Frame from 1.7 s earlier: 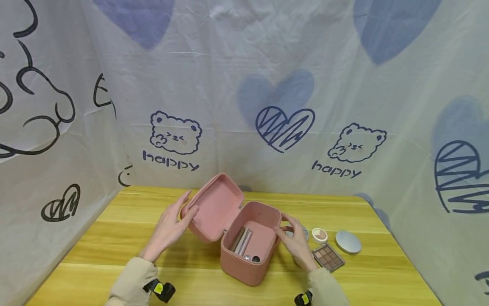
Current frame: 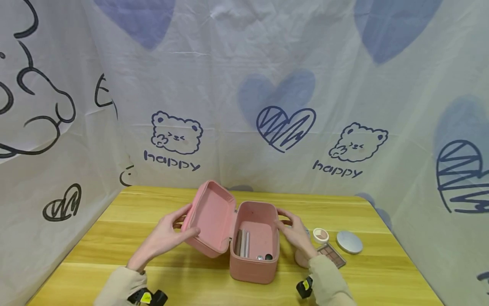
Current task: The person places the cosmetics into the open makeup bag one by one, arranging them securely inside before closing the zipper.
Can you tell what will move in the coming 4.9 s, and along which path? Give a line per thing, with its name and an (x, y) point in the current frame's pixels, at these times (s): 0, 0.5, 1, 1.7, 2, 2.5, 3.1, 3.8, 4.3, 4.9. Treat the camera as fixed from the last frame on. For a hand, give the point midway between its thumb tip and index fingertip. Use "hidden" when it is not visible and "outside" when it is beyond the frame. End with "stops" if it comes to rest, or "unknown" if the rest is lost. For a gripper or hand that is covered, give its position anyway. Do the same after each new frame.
square eyeshadow palette: (331, 256) (331, 256) (331, 256) (331, 256) (329, 257) (329, 257) (329, 256) (325, 229) (306, 212) (274, 207)
right hand: (272, 212) (282, 211) (296, 210) (317, 250) (317, 254) (318, 257) (322, 254) (321, 233) (301, 213) (273, 206)

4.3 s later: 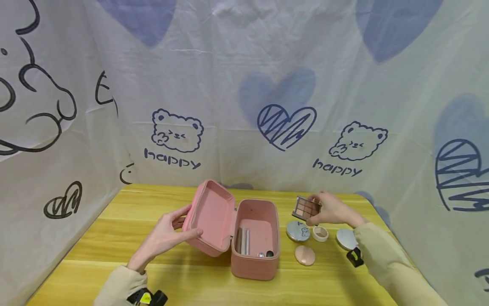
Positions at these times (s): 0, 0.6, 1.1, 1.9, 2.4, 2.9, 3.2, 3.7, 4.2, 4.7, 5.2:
square eyeshadow palette: (306, 210) (274, 205) (262, 209) (261, 225) (260, 228) stops
right hand: (302, 211) (274, 204) (263, 210) (260, 224) (259, 226) (260, 227) (260, 229) (257, 225) (256, 217) (277, 199) (304, 208)

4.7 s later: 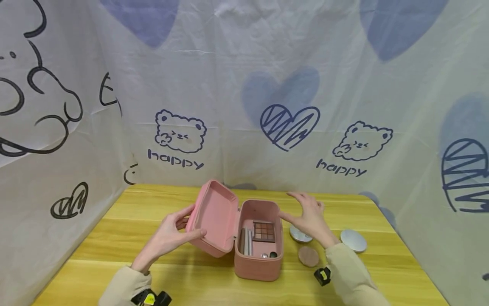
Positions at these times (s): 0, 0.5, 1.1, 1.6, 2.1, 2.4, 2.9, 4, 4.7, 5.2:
patterned silver round compact: (301, 233) (301, 233) (301, 233) (301, 232) (301, 232) (301, 231) (301, 230) (291, 215) (271, 213) (266, 214)
right hand: (280, 200) (307, 209) (298, 224) (295, 228) (295, 231) (294, 231) (295, 229) (285, 216) (268, 216) (263, 219)

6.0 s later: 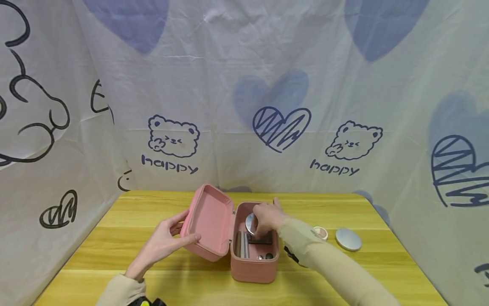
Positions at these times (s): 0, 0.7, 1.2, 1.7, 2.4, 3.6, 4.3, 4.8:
right hand: (255, 227) (257, 232) (257, 232) (258, 233) (257, 234) (260, 216) (332, 217) (353, 226)

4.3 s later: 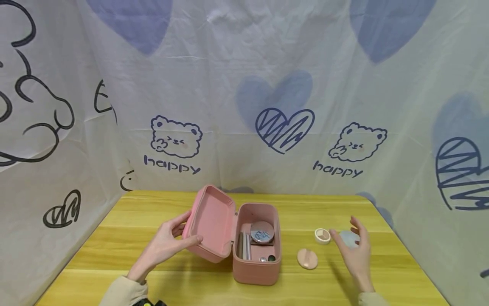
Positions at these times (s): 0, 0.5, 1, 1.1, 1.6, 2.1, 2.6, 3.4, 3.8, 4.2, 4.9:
plain silver round compact: (351, 241) (351, 241) (352, 242) (352, 243) (351, 241) (351, 241) (351, 241) (336, 225) (308, 218) (287, 218) (262, 219)
right hand: (335, 220) (356, 228) (346, 232) (346, 232) (343, 234) (342, 236) (342, 236) (327, 221) (302, 215) (281, 215) (258, 217)

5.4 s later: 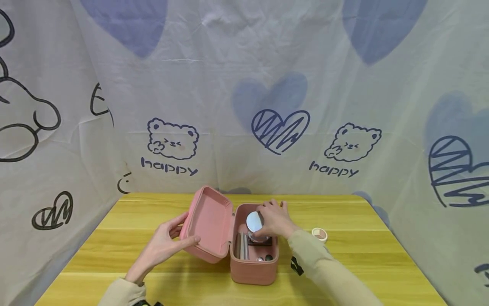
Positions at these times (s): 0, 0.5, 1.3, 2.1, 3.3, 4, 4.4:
right hand: (252, 220) (256, 228) (256, 229) (256, 231) (301, 207) (312, 227) (311, 228)

